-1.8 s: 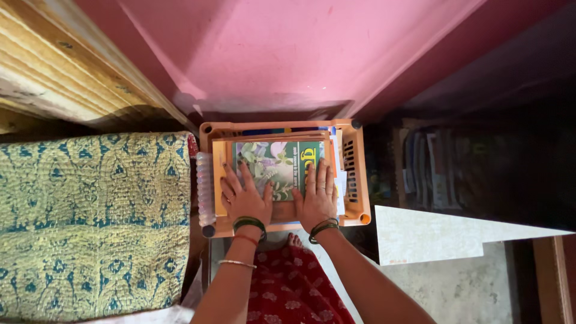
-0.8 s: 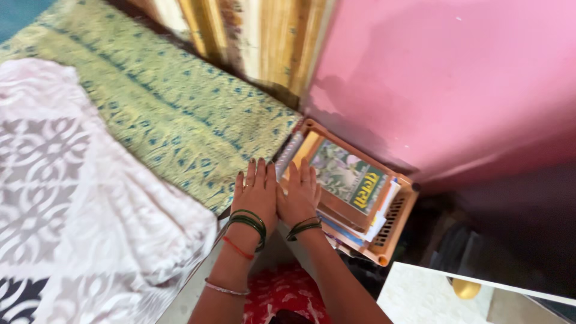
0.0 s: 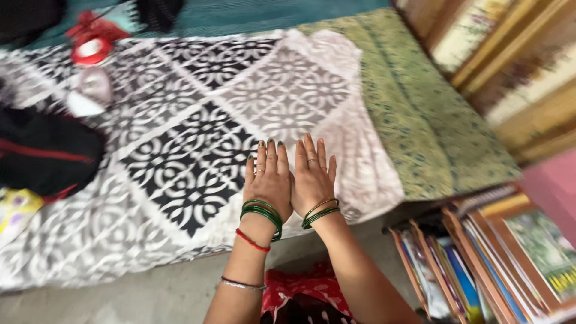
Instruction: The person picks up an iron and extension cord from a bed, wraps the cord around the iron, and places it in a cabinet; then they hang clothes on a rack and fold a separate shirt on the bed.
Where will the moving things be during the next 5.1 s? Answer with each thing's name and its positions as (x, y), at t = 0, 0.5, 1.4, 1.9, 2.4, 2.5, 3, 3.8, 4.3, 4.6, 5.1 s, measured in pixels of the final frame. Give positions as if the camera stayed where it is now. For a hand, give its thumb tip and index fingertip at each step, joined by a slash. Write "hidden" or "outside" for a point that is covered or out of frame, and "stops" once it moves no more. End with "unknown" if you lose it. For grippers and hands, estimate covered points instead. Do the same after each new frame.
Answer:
white clothes iron with braided cord: (90, 92) (90, 92) (90, 92) (90, 92) (103, 91) (111, 94) (126, 104) stops
red and white extension cord reel: (91, 50) (91, 50) (91, 50) (91, 50) (91, 50) (91, 50) (91, 50) (126, 63) (168, 96) (173, 140) (181, 144)
left hand: (282, 188)/(277, 147) (210, 154)/(190, 120) (94, 119)/(81, 90) (80, 105)/(72, 77) (107, 95)/(101, 99) (113, 95)/(109, 101) (107, 95)/(87, 87) (114, 101)/(95, 94) (113, 98)/(101, 88) (161, 152)/(156, 124) (185, 168)/(175, 134)
right hand: (293, 176)/(302, 141) (217, 139)/(213, 107) (112, 114)/(109, 94) (91, 100)/(96, 85) (118, 83)/(128, 86) (124, 69)/(133, 72) (109, 50)/(113, 47) (141, 60)/(148, 67) (187, 92)/(196, 94) (204, 146)/(213, 150) (184, 161)/(194, 147)

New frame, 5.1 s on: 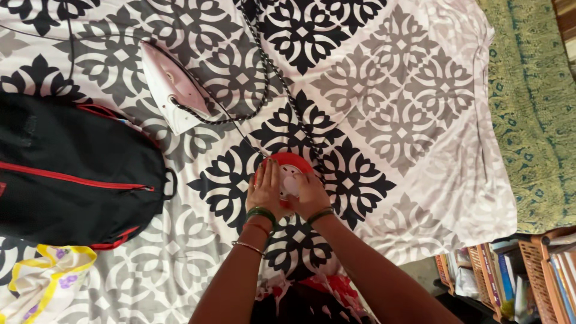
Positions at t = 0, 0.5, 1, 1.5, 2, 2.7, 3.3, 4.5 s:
red and white extension cord reel: (288, 179) (288, 179) (289, 181) (287, 183) (283, 184) (299, 189) (295, 175) (16, 103)
left hand: (291, 208)/(273, 160) (288, 216)/(276, 164) (289, 218)/(276, 164) (274, 179)/(256, 161) (204, 128)/(203, 133) (273, 166)/(269, 172) (282, 157)/(272, 161) outside
right hand: (286, 197)/(295, 175) (291, 194)/(296, 177) (321, 163)/(327, 149) (303, 64)/(308, 20) (264, 158)/(268, 148) (290, 152)/(296, 154) (325, 148)/(312, 159) (113, 107)/(120, 97)

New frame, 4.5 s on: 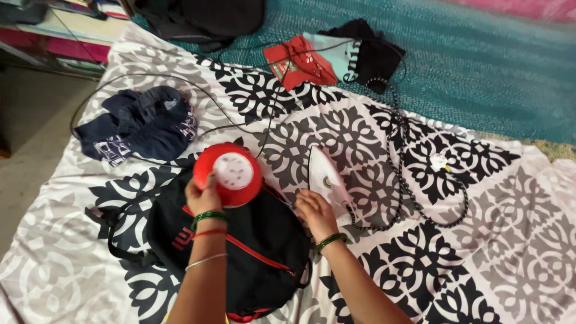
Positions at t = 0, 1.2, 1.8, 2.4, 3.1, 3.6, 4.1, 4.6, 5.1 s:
white clothes iron with braided cord: (328, 183) (496, 302) outside outside outside outside outside outside outside
red and white extension cord reel: (229, 175) (222, 184) stops
left hand: (211, 173)/(201, 172) (403, 291)/(416, 273) outside outside outside/(559, 279) (528, 322)/(521, 318) outside outside outside
right hand: (301, 200)/(302, 191) outside outside outside outside outside outside outside outside

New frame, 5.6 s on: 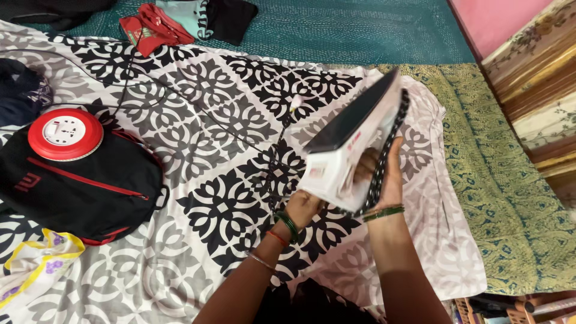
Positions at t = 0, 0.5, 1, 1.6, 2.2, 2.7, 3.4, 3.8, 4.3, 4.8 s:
white clothes iron with braided cord: (356, 148) (394, 130) (444, 122) (412, 144) (394, 150) (390, 167) (399, 164) stops
left hand: (325, 195)/(325, 202) (330, 208)/(328, 205) (307, 211)/(299, 213) (278, 194)/(267, 198) (350, 221)/(344, 209) (350, 193)/(345, 193) (343, 189)/(343, 187) (348, 188)/(353, 189) (354, 184)/(346, 184) (360, 177)/(366, 181)
right hand: (403, 141)/(381, 161) (406, 138)/(391, 144) (436, 139)/(435, 148) (419, 144)/(409, 154) (407, 144)/(399, 155) (407, 161)/(395, 177) (372, 189)/(366, 188) (378, 193)/(370, 193) (409, 193)/(400, 192) (366, 196)/(384, 186)

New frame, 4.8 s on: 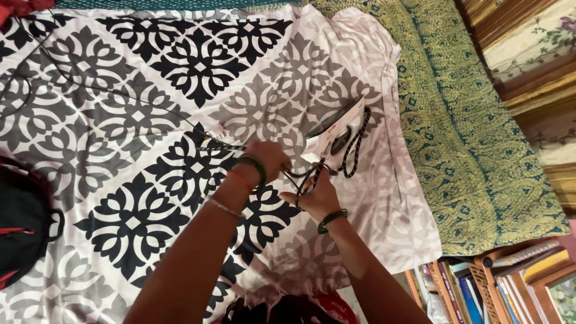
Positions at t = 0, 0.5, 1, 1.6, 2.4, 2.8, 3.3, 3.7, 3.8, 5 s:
left hand: (280, 166)/(289, 168) (312, 178)/(300, 188) (252, 150)/(250, 154) (231, 146)/(235, 148) (225, 141)/(230, 147) (235, 124)/(242, 132) (237, 140)/(243, 148) (236, 156)/(241, 156) (232, 156)/(236, 152) (209, 209)/(214, 200)
right hand: (282, 194)/(308, 173) (302, 184)/(305, 177) (345, 169)/(339, 169) (343, 181)/(369, 173) (332, 183)/(330, 179) (280, 221)/(280, 219) (277, 207)/(282, 198) (268, 209)/(275, 207) (261, 194)/(263, 199) (257, 184)/(274, 170)

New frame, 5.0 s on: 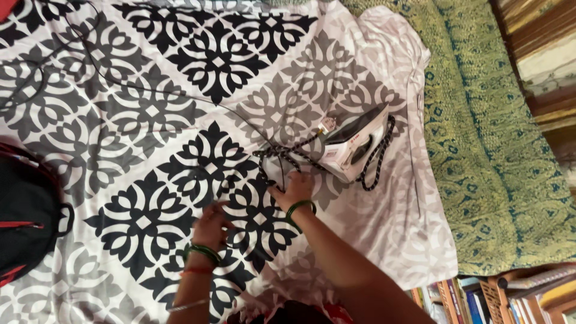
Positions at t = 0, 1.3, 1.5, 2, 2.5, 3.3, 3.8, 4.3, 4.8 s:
white clothes iron with braided cord: (356, 145) (356, 145) (358, 144) (350, 140) (350, 148) (249, 246) (230, 264) (239, 179) (277, 173)
left hand: (222, 214)/(227, 204) (134, 226)/(128, 220) (122, 209)/(90, 223) (293, 180)/(267, 161) (270, 206)/(254, 193) (190, 211)/(184, 208) (139, 163)/(200, 171) (251, 219)/(256, 236) (164, 265)/(151, 268)
right hand: (272, 190)/(290, 176) (297, 127)/(297, 121) (376, 141)/(375, 139) (372, 144)/(371, 155) (349, 138)/(349, 141) (229, 256)/(264, 258) (223, 285)/(241, 270) (267, 165)/(251, 172) (278, 180)/(289, 187)

